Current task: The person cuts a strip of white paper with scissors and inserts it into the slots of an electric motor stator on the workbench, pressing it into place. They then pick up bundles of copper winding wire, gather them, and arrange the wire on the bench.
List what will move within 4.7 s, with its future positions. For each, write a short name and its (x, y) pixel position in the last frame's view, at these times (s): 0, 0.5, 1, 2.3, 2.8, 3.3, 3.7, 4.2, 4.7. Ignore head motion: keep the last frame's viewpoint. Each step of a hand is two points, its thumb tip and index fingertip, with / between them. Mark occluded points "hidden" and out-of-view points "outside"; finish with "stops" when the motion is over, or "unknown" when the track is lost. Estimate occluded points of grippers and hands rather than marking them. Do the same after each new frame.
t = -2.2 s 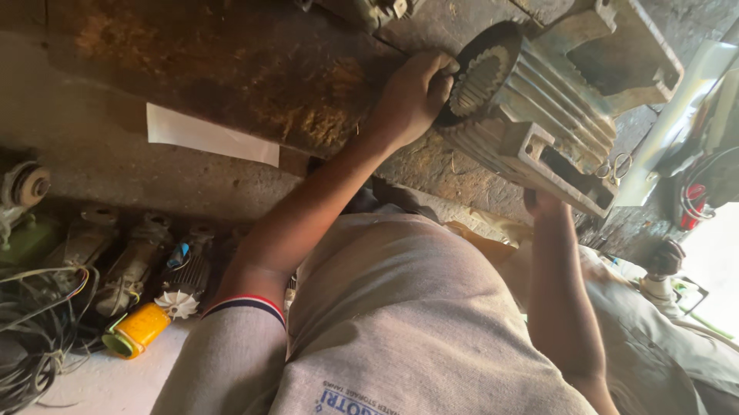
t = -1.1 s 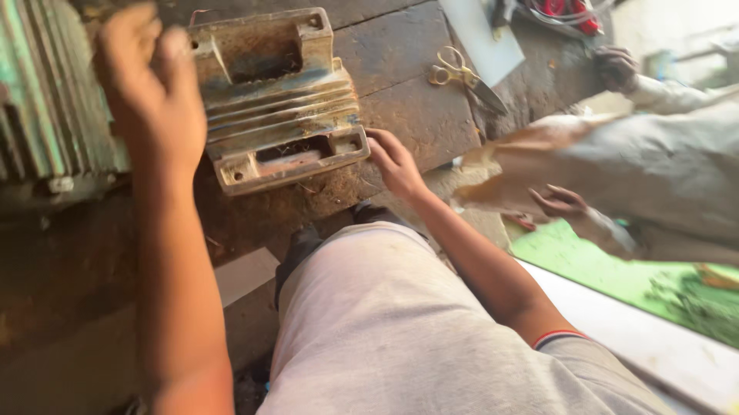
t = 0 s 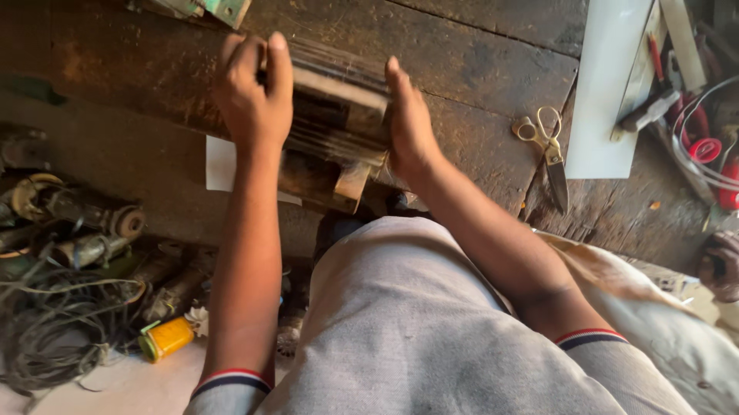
ribbed metal motor stator housing: (329, 115) (360, 97) hidden (436, 32) (434, 58) (432, 85) (425, 97) (410, 126) (385, 136)
left hand: (273, 41)/(268, 67) (336, 139)/(293, 108) (296, 169)/(296, 162) unknown
right hand: (400, 60)/(379, 66) outside unknown

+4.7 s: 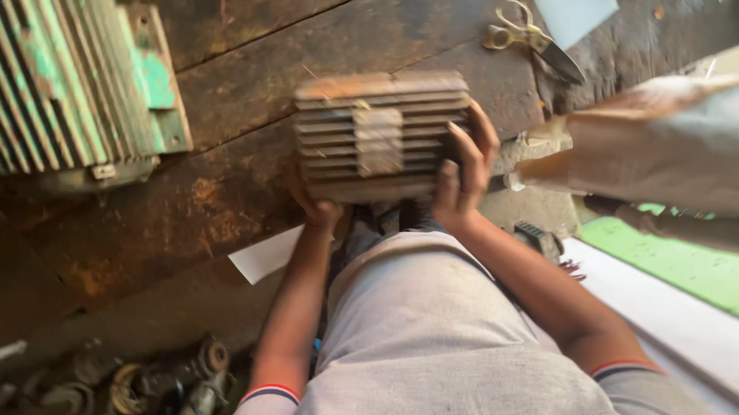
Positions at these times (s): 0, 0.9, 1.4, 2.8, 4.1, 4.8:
ribbed metal motor stator housing: (383, 138) (352, 98) (316, 107) (300, 104) (333, 92) (330, 101)
left hand: (317, 191)/(299, 141) (212, 62)/(187, 28) (216, 117)/(199, 99) (199, 100)/(173, 115) (242, 83)/(224, 61) outside
right hand: (449, 159)/(452, 122) (435, 95)/(430, 49) (413, 84)/(402, 54) (486, 83)/(477, 63) (484, 88)/(487, 71) (474, 61)/(473, 48)

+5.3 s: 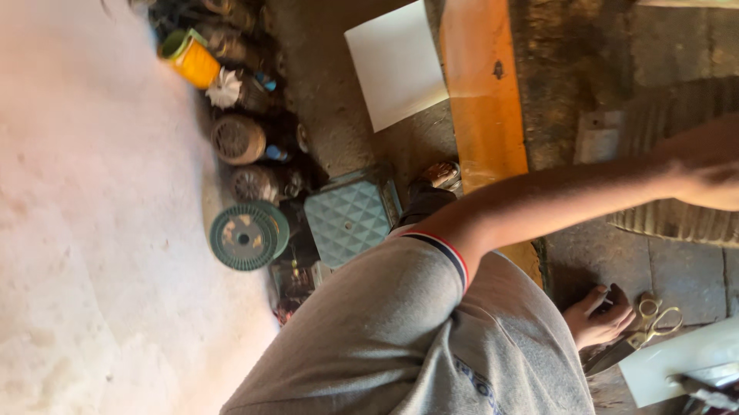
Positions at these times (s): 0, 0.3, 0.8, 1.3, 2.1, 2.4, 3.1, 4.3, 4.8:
right hand: (609, 292)/(616, 294) (612, 284)/(622, 285) (601, 283)/(612, 286) (595, 279)/(603, 285) (580, 245)/(580, 239) (518, 84)/(520, 78) outside outside outside

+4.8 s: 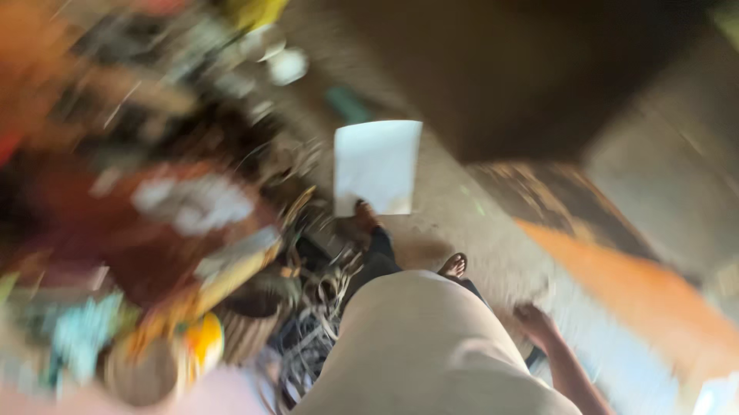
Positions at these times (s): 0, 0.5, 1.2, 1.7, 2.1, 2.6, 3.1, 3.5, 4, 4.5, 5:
right hand: (504, 304)/(508, 302) (502, 369)/(501, 366) outside outside outside outside outside outside outside outside outside

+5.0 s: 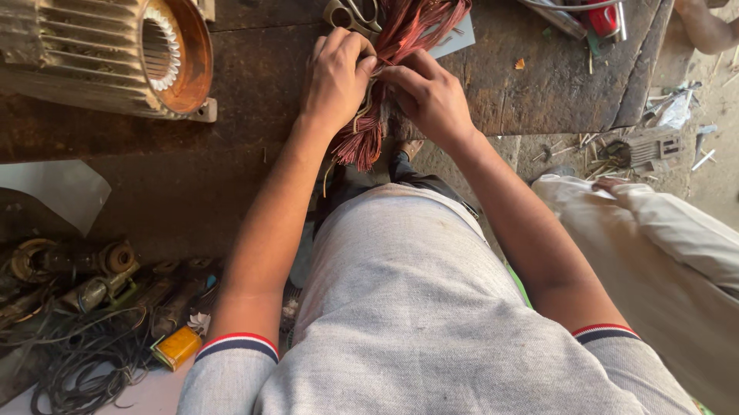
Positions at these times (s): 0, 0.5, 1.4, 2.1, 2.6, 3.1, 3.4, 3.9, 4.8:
bundle of looped copper wire coils: (381, 67) (394, 49) (394, 51) (392, 61) (389, 66) (389, 69) (393, 69) (388, 70) (369, 67)
left hand: (372, 60)/(368, 53) (394, 70)/(393, 66) (392, 67)/(388, 66) (380, 45)/(380, 46) (391, 69)/(386, 61) (383, 52)/(378, 54) (390, 75)/(387, 73) (387, 58)/(399, 48) (369, 91)/(348, 63)
right hand: (393, 87)/(381, 73) (403, 53)/(403, 45) (406, 54)/(408, 46) (404, 68)/(409, 61) (397, 46)/(398, 34) (400, 68)/(404, 61) (387, 48)/(386, 35) (395, 79)/(405, 62) (408, 75)/(409, 76)

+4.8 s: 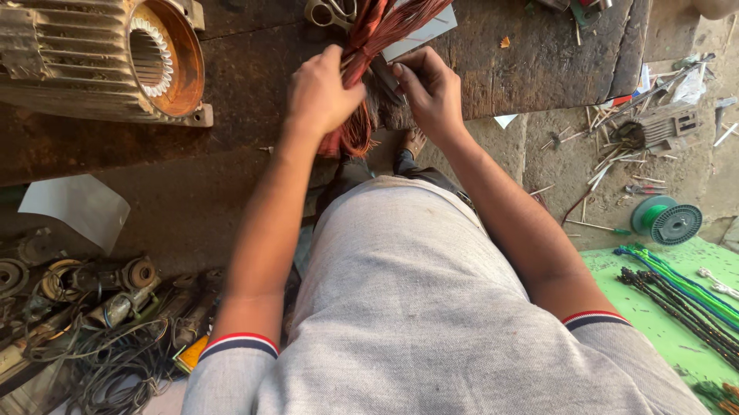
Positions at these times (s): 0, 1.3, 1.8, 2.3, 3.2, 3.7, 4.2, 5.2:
bundle of looped copper wire coils: (360, 63) (390, 59) (518, 98) (552, 125) (388, 4) outside outside (440, 40)
copper wire bundle with frayed cut ends: hidden (329, 79) (271, 35) outside outside hidden hidden hidden
thin copper wire loop: hidden hidden hidden hidden hidden (425, 22) outside outside
left hand: (362, 87)/(339, 61) (339, 76)/(359, 39) (288, 19)/outside outside (349, 20)/outside (356, 17)/(346, 7) (350, 51)/(324, 11) (378, 47)/(368, 10)
right hand: (399, 67)/(400, 68) (382, 50)/outside (503, 106)/(521, 64) (521, 145)/(559, 110) (376, 27)/outside outside outside (471, 96)/(477, 67)

